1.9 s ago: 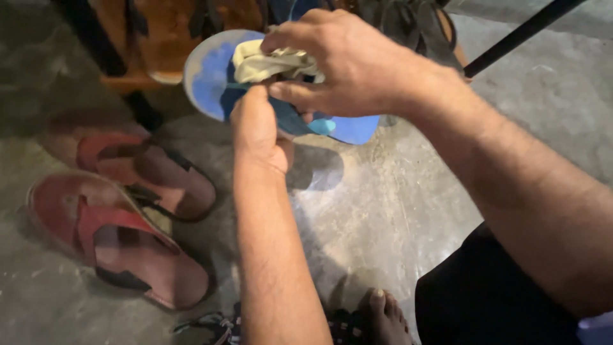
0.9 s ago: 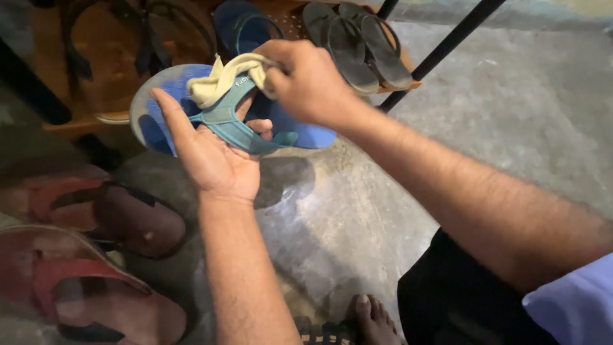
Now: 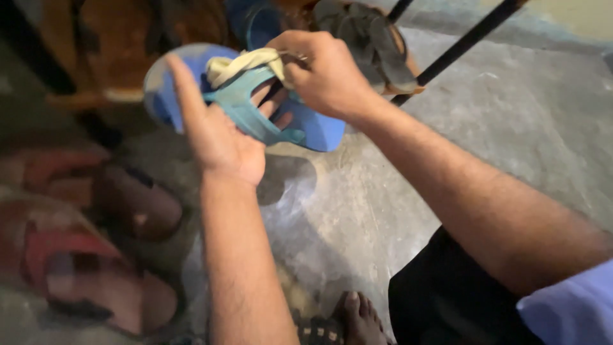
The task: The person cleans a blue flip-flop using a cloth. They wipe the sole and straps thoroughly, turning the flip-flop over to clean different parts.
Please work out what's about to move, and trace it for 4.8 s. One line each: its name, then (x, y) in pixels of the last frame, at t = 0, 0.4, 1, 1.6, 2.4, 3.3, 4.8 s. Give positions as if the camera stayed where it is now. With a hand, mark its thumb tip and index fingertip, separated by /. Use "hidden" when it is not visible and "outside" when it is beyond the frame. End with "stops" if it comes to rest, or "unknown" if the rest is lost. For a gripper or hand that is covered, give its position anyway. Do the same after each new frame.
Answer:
blue flip-flop with teal straps: (245, 101) (248, 107) (242, 105) (240, 94) (248, 78) (249, 91) (263, 87)
pale yellow cloth: (251, 65) (267, 67) (244, 72) (254, 78) (275, 57) (252, 65) (285, 54)
left hand: (166, 62)/(259, 59) (179, 62)/(255, 64) (175, 49)/(234, 54) (167, 40)/(237, 37) (177, 25)/(268, 36) (181, 26)/(256, 27) (192, 22)/(288, 39)
right hand: (280, 62)/(262, 46) (274, 57)/(276, 54) (279, 82)/(251, 56) (295, 80)/(251, 58) (318, 64)/(292, 40) (289, 87)/(254, 64) (313, 59)/(308, 38)

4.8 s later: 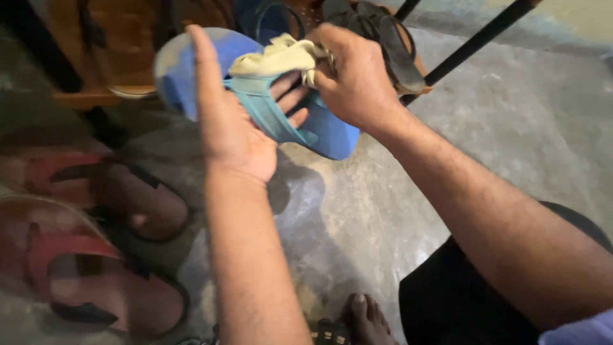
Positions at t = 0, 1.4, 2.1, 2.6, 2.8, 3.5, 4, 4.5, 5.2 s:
blue flip-flop with teal straps: (257, 94) (245, 89) (245, 86) (221, 83) (218, 79) (224, 90) (223, 95) (228, 101) (235, 106)
pale yellow cloth: (280, 60) (293, 65) (281, 62) (262, 78) (280, 93) (289, 86) (322, 74) (312, 86) (294, 100)
left hand: (184, 26)/(284, 45) (179, 29)/(268, 50) (175, 36)/(261, 46) (133, 65)/(200, 37) (120, 69)/(170, 43) (143, 64)/(228, 51) (181, 75)/(226, 52) (189, 76)/(233, 60) (198, 82)/(238, 66)
right hand: (308, 66)/(304, 45) (312, 78)/(303, 58) (307, 72)/(298, 50) (287, 116)/(275, 93) (304, 100)/(298, 81) (296, 73)/(302, 56) (309, 70)/(319, 52) (305, 80)/(311, 66) (297, 94)/(295, 78)

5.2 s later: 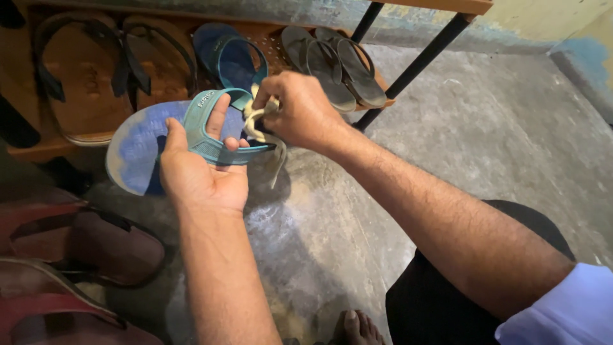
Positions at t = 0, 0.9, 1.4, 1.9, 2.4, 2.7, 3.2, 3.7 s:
blue flip-flop with teal straps: (206, 137) (217, 140) (221, 139) (208, 140) (218, 157) (244, 160) (213, 154) (263, 119)
pale yellow cloth: (259, 125) (268, 129) (282, 108) (275, 122) (277, 116) (246, 111) (288, 208) (288, 208)
left hand: (166, 120)/(204, 99) (182, 125)/(218, 105) (187, 120)/(220, 102) (179, 120)/(204, 120) (244, 137)/(239, 146) (273, 152)/(267, 148) (238, 136)/(234, 146) (207, 92)/(211, 102)
right hand: (265, 116)/(260, 102) (253, 142)/(261, 108) (275, 99)/(283, 85) (275, 137)/(273, 123) (285, 124)/(279, 99) (258, 127)/(247, 114) (281, 192)/(257, 149) (296, 124)/(285, 113)

